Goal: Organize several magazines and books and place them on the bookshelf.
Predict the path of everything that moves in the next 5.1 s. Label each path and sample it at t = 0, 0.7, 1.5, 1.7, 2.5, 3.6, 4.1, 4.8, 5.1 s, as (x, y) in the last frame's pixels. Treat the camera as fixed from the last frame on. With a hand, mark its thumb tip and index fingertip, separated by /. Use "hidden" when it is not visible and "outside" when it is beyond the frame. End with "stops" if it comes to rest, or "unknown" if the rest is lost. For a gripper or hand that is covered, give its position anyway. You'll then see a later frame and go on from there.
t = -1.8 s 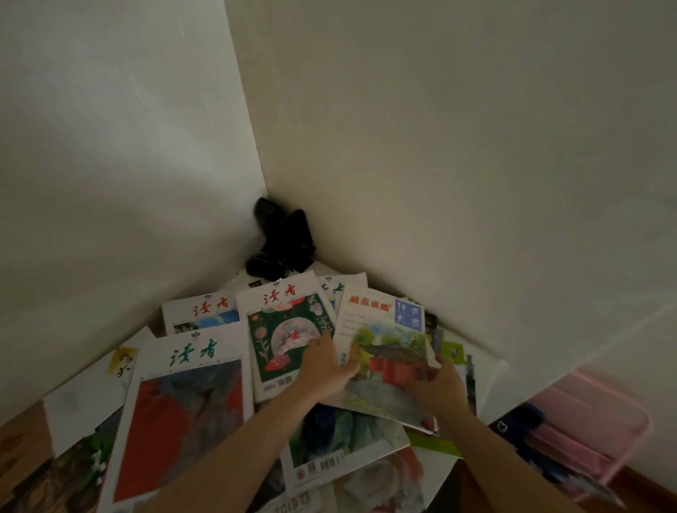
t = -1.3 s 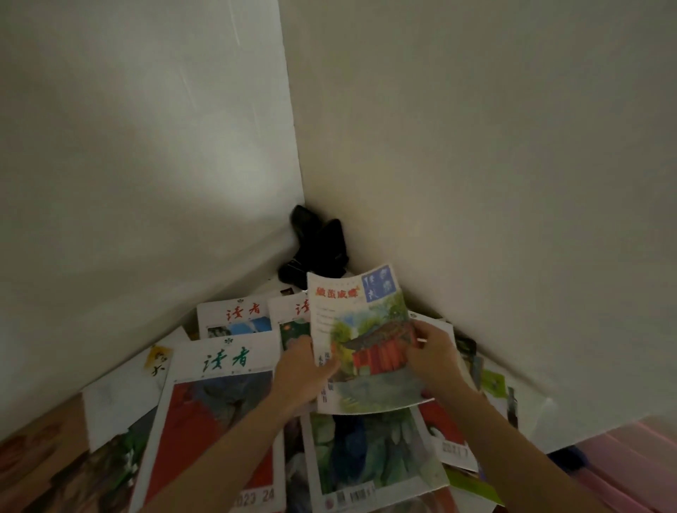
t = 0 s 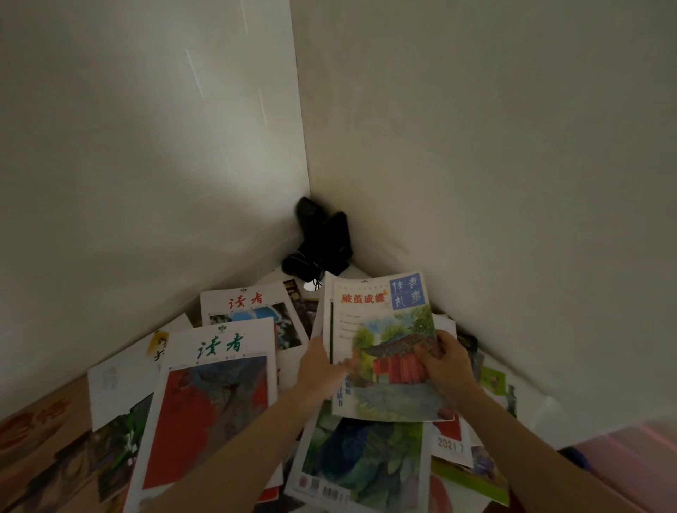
magazine with red pavilion painting: (383, 349) (219, 372) hidden hidden hidden hidden hidden hidden hidden
Reader magazine with red and grey cover: (209, 413) (217, 469) hidden hidden hidden hidden hidden hidden hidden
magazine with bird cover: (365, 457) (389, 379) (215, 410) (234, 412) (182, 382) hidden hidden hidden hidden
left hand: (357, 358)/(340, 340) (167, 375)/(162, 362) (182, 409)/(172, 406) (194, 408)/(167, 390) (133, 413)/(90, 370) unknown
right hand: (416, 342)/(420, 335) (416, 280)/(407, 264) (259, 388)/(260, 368) (271, 389)/(273, 371) (208, 390)/(245, 339) unknown

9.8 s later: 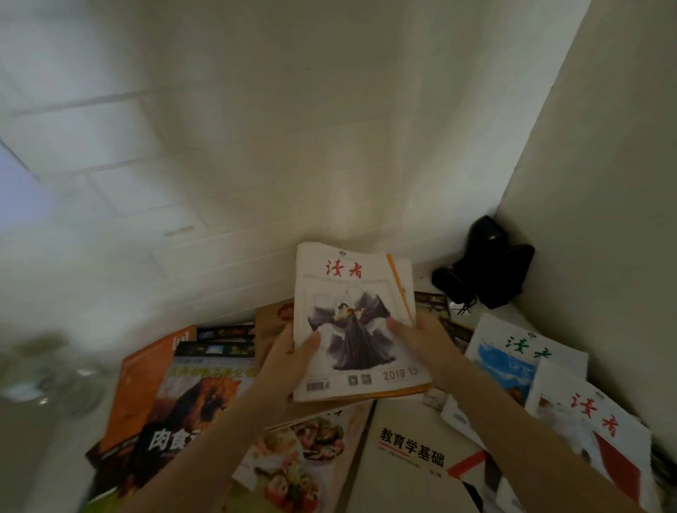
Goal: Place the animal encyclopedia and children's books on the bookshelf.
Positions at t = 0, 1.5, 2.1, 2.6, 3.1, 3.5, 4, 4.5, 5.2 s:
brown magazine with village houses: (273, 328) hidden hidden hidden (286, 259) hidden hidden hidden hidden
Reader magazine with dancer cover: (354, 326) (316, 425) (311, 403) hidden hidden hidden hidden hidden hidden
lion cover animal encyclopedia: (190, 407) (197, 416) (180, 369) (311, 399) (289, 338) (296, 341) outside hidden hidden
left hand: (321, 334)/(320, 321) (245, 381)/(241, 365) (146, 375)/(138, 361) (278, 414)/(249, 382) (248, 361)/(231, 319) (252, 373)/(235, 341) outside unknown
right hand: (388, 319)/(386, 320) (356, 398)/(363, 388) (342, 368)/(346, 367) (331, 395)/(336, 379) (328, 354)/(338, 311) (325, 360)/(332, 337) outside unknown

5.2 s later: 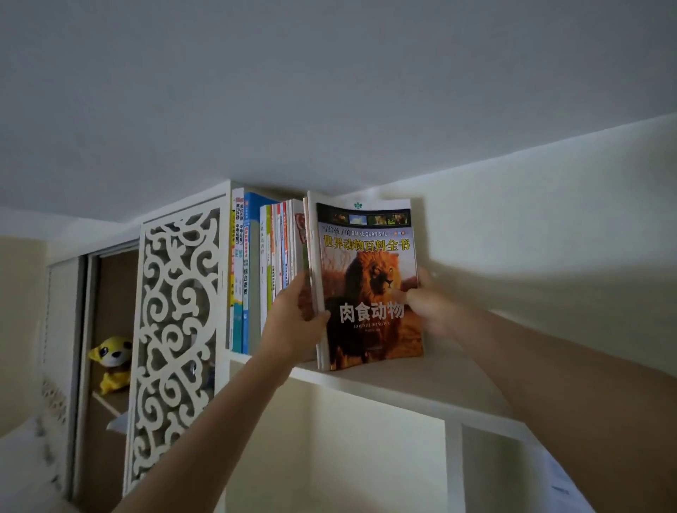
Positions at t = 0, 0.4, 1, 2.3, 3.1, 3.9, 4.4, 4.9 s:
lion cover animal encyclopedia: (368, 288) (353, 288) (353, 286) hidden hidden hidden hidden hidden
left hand: (327, 311)/(321, 277) (306, 320)/(299, 278) (314, 329)/(305, 280) unknown
right hand: (389, 294)/(395, 282) (369, 292)/(394, 286) (303, 323)/(339, 266) unknown

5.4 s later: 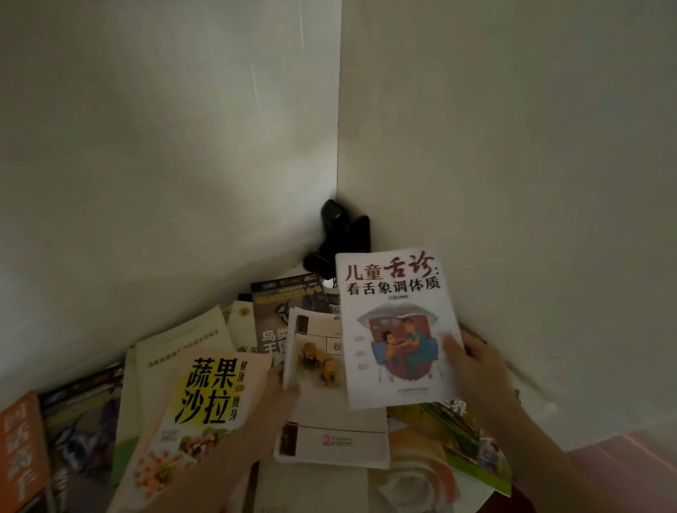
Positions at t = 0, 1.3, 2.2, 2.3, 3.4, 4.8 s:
beige Analects book: (328, 391) (352, 309) hidden hidden hidden hidden
white children's tongue diagnosis book: (400, 328) (339, 354) hidden hidden hidden hidden
left hand: (298, 381)/(297, 367) (322, 373)/(315, 336) outside outside unknown
right hand: (446, 337)/(434, 341) (375, 369)/(395, 336) outside/(28, 290) outside unknown

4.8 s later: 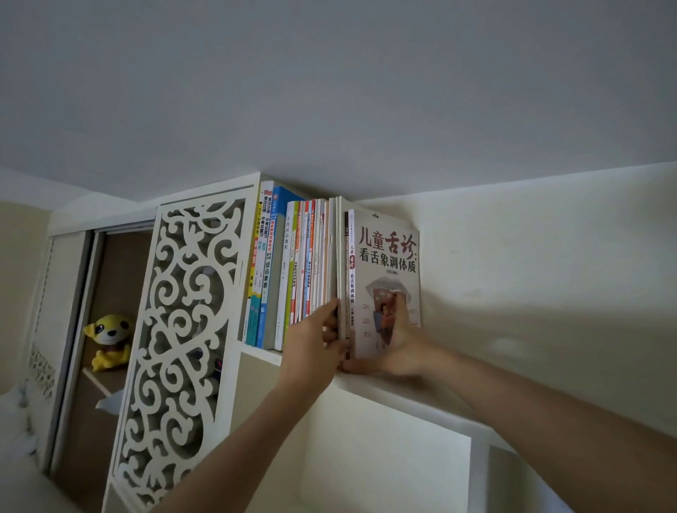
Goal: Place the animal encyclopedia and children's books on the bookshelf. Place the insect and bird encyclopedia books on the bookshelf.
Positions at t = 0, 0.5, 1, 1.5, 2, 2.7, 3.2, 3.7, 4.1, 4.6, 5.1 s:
lion cover animal encyclopedia: (341, 266) (341, 266) (338, 269) (342, 273) (306, 279) (385, 291) (385, 293) (387, 295) (389, 293) (491, 389) hidden
white children's tongue diagnosis book: (385, 288) (389, 289) (394, 291) (399, 290) (389, 292) (427, 259) (389, 271) (351, 283) (353, 289) (434, 384) hidden
left hand: (341, 338)/(339, 294) (332, 322)/(347, 303) (343, 324)/(351, 296) (349, 323)/(346, 304) (293, 301)/(289, 287) (371, 317)/(364, 305) (364, 334)/(345, 284) (359, 342)/(334, 283) (347, 345)/(330, 284) outside outside
right hand: (342, 366)/(395, 284) (344, 298)/(381, 247) (354, 298)/(387, 246) (360, 299)/(391, 246) (345, 296)/(380, 255) (416, 312)/(437, 279) (365, 312)/(387, 282) (357, 309)/(388, 275) (357, 310)/(388, 281) outside unknown

